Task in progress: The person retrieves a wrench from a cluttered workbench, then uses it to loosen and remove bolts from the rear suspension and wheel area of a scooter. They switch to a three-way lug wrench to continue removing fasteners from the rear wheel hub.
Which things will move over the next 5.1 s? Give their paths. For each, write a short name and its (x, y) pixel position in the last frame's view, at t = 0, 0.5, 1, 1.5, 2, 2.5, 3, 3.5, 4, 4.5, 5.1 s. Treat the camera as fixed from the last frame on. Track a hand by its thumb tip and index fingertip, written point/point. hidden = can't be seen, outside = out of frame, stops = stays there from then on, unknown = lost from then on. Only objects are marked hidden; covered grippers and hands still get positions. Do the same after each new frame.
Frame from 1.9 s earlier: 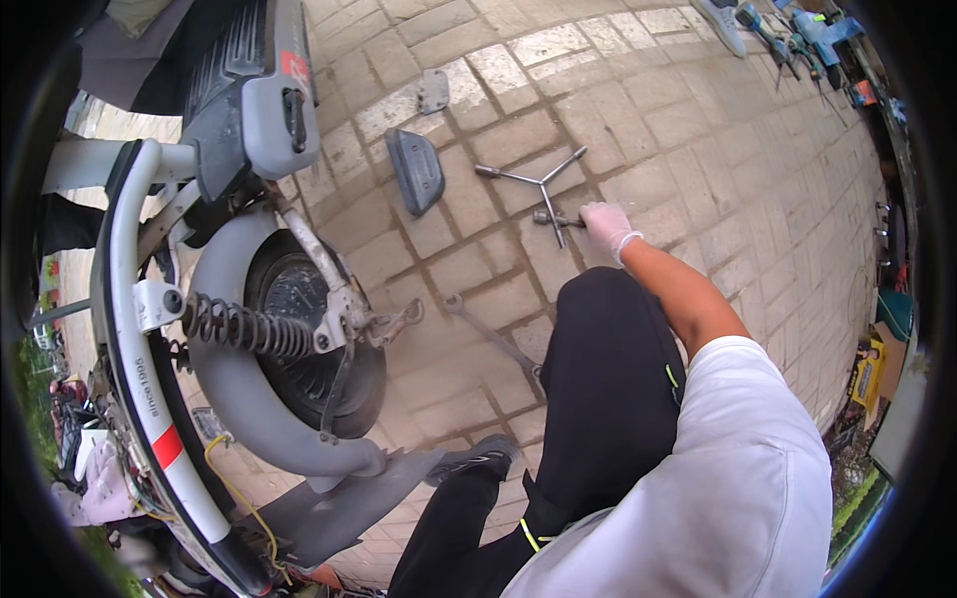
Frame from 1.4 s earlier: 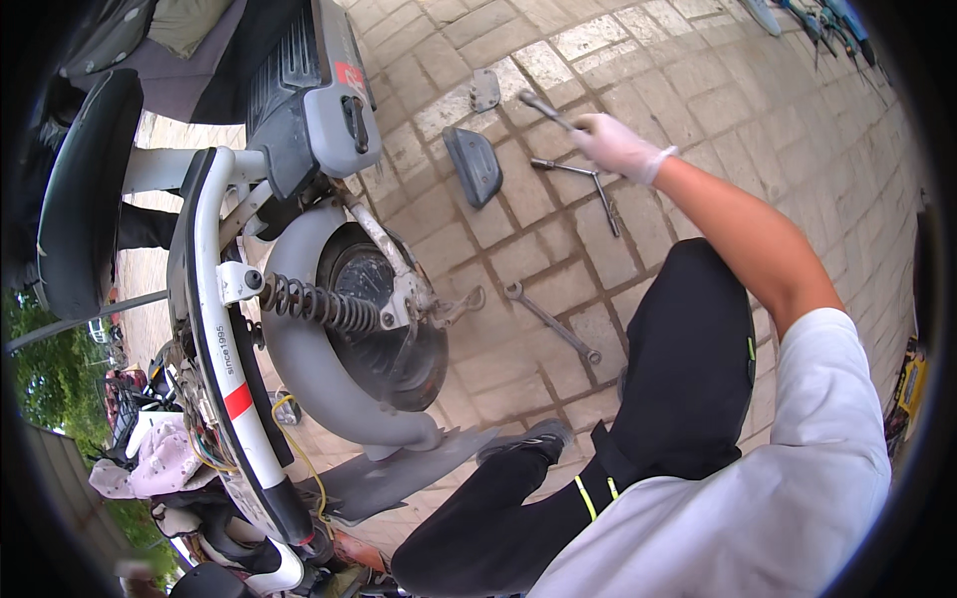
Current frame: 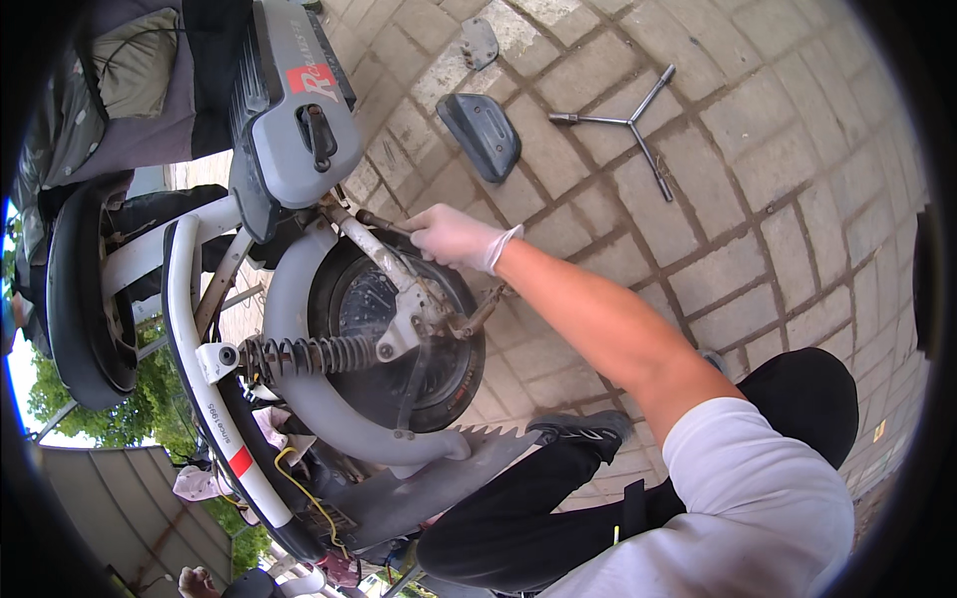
long-shaft socket driver: (389, 226) (431, 224) (426, 222) (456, 242) (405, 232) (393, 219) (359, 224) (407, 236) (401, 229) (366, 226) (387, 239)
right hand: (424, 231)/(409, 224) (429, 237)/(414, 235) (404, 224)/(416, 212) (470, 268)/(456, 232) (428, 247)/(418, 228) (418, 225)/(419, 205) (388, 190)/(376, 186) (436, 199)/(422, 233) (416, 187)/(409, 212) (367, 187)/(368, 186) (418, 254)/(413, 242)

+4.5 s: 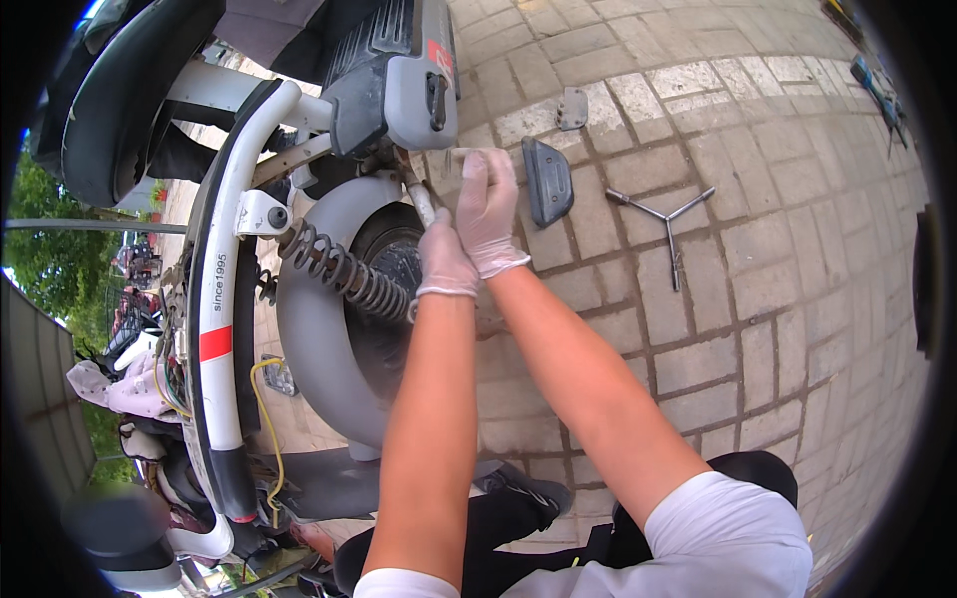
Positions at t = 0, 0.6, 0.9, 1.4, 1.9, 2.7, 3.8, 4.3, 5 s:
long-shaft socket driver: (428, 202) (453, 219) (436, 215) (449, 237) (493, 240) (526, 445) (562, 363) (653, 351) (643, 362)
thin cable with connector: hidden hidden hidden hidden hidden (430, 206) (508, 228) stops
left hand: (453, 203)/(472, 201) (477, 242)/(494, 241) (462, 232)/(480, 232) (443, 219)/(468, 218) (496, 239)/(513, 247) (531, 480)/(541, 477) (580, 391)/(595, 390) (644, 424)/(633, 407) outside/(526, 573)
right hand: (480, 159)/(471, 162) (477, 243)/(470, 234) (462, 225)/(460, 226) (514, 207)/(505, 194) (545, 198)/(520, 207) (427, 196)/(414, 205) (541, 233)/(564, 241) (646, 338)/(657, 340) (469, 273)/(485, 310)

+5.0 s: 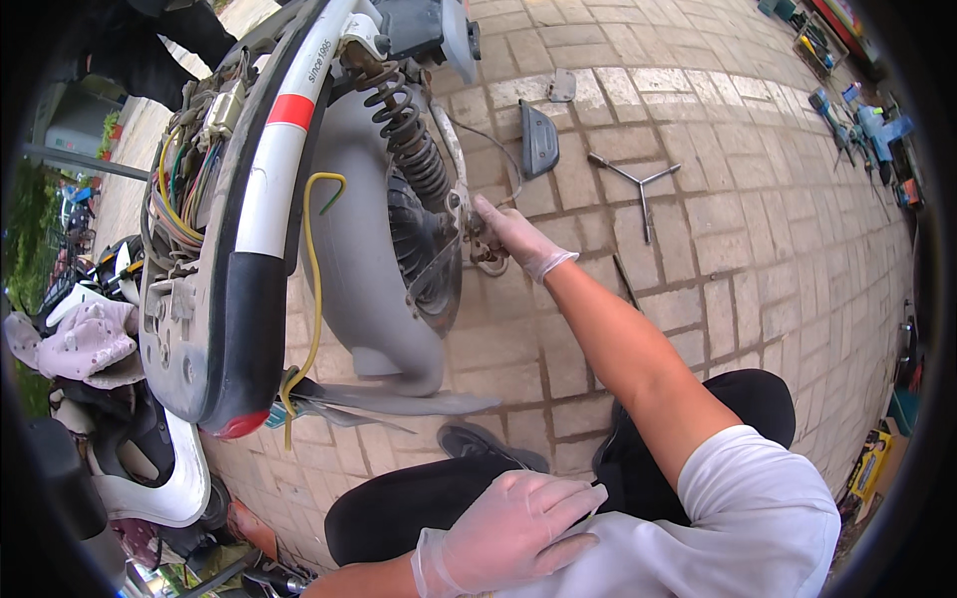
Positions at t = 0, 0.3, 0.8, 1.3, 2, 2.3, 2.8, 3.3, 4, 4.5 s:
large combination wrench: (566, 293) (566, 293) (566, 293) (566, 293) (566, 296) (551, 304) (522, 293) (500, 290) stops
thin cable with connector: (513, 164) (514, 163) (513, 171) (511, 193) (509, 164) stops
left hand: (586, 528)/(591, 484) (569, 516)/(573, 479) (578, 519)/(574, 489) (573, 526)/(576, 494) (528, 540)/(542, 508) (545, 545)/(548, 515) (559, 548)/(557, 519) (555, 544)/(555, 514) outside unknown
right hand: (477, 196)/(482, 239) (469, 198)/(477, 237) (489, 188)/(498, 215) (512, 177)/(511, 205) (580, 329)/(582, 326) (562, 334)/(566, 328) (534, 320)/(534, 316) (520, 315)/(522, 317) (524, 333)/(533, 338) (528, 336)/(535, 337)

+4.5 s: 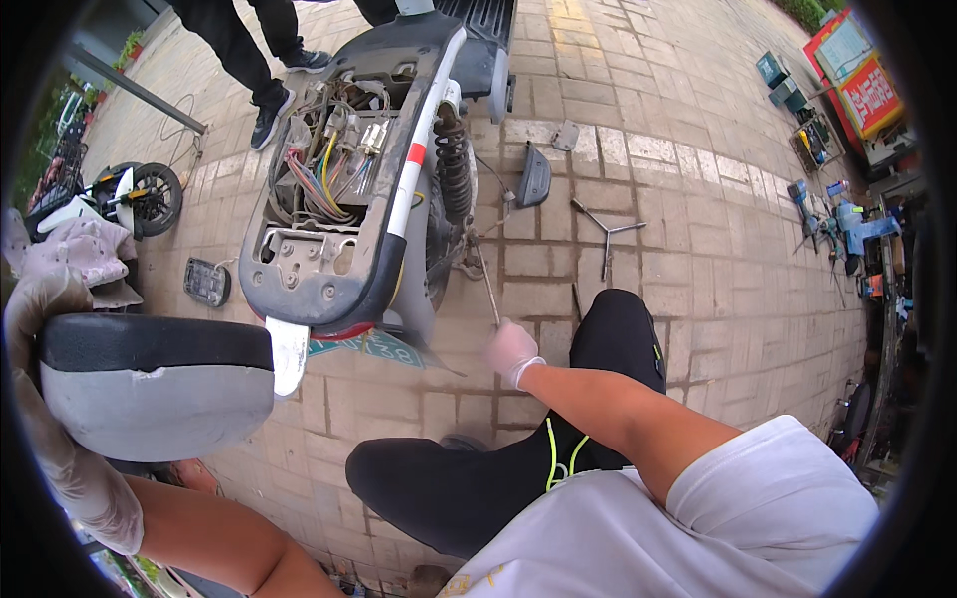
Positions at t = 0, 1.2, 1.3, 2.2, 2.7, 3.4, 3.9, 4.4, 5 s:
right hand: (494, 331)/(499, 333) (491, 332)/(494, 339) (491, 331)/(494, 340) (497, 327)/(504, 341) (496, 326)/(503, 333) (499, 333)/(503, 344) (495, 339)/(499, 346) (487, 318)/(493, 332) (514, 316)/(517, 317)

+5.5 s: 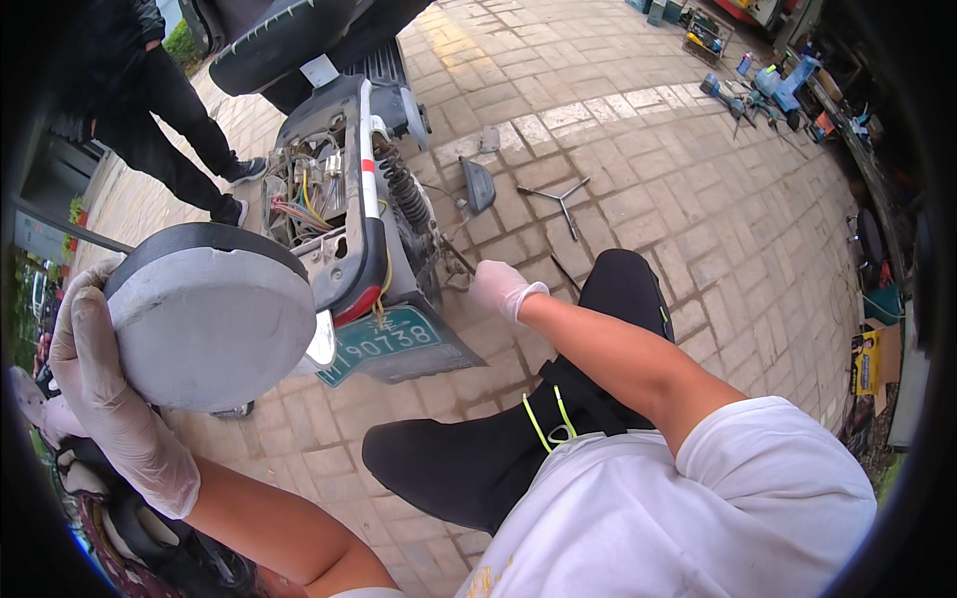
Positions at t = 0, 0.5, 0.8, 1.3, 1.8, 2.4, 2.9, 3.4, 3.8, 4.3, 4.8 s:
large combination wrench: (462, 260) (458, 262) (459, 266) (462, 304) (466, 314) (462, 318) (467, 338) (468, 324) (470, 324) (490, 304) (462, 276)
left hand: (84, 282)/(106, 263) (66, 297)/(100, 268) (74, 315)/(91, 286) (211, 442)/(176, 319) (217, 488)/(181, 334) (150, 432)/(183, 361) (139, 475)/(158, 424) (133, 491)/(148, 439) (110, 481)/(129, 427) (131, 491)/(141, 439) (176, 498)/(172, 388)
right hand: (478, 285)/(482, 287) (465, 289)/(472, 292) (464, 290)/(468, 294) (463, 312)/(472, 336) (467, 336)/(478, 356) (467, 345)/(472, 360) (475, 364)/(480, 374) (478, 339)/(485, 348) (482, 338)/(489, 345) (501, 327)/(510, 337) (468, 293)/(474, 307)

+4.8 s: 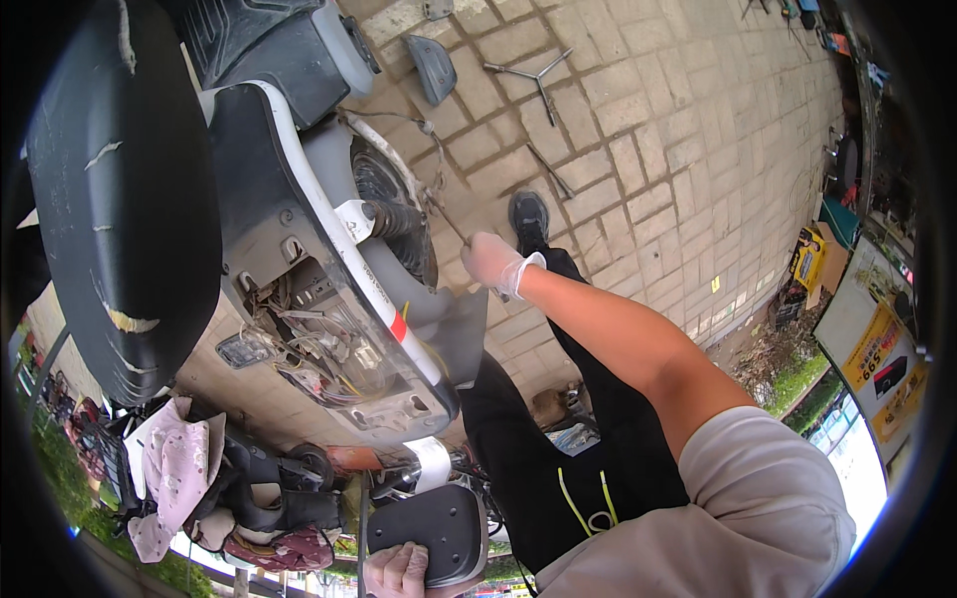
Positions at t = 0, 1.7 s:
large combination wrench: (452, 226) (434, 180)
right hand: (466, 253)/(471, 256) (449, 194)/(454, 186)

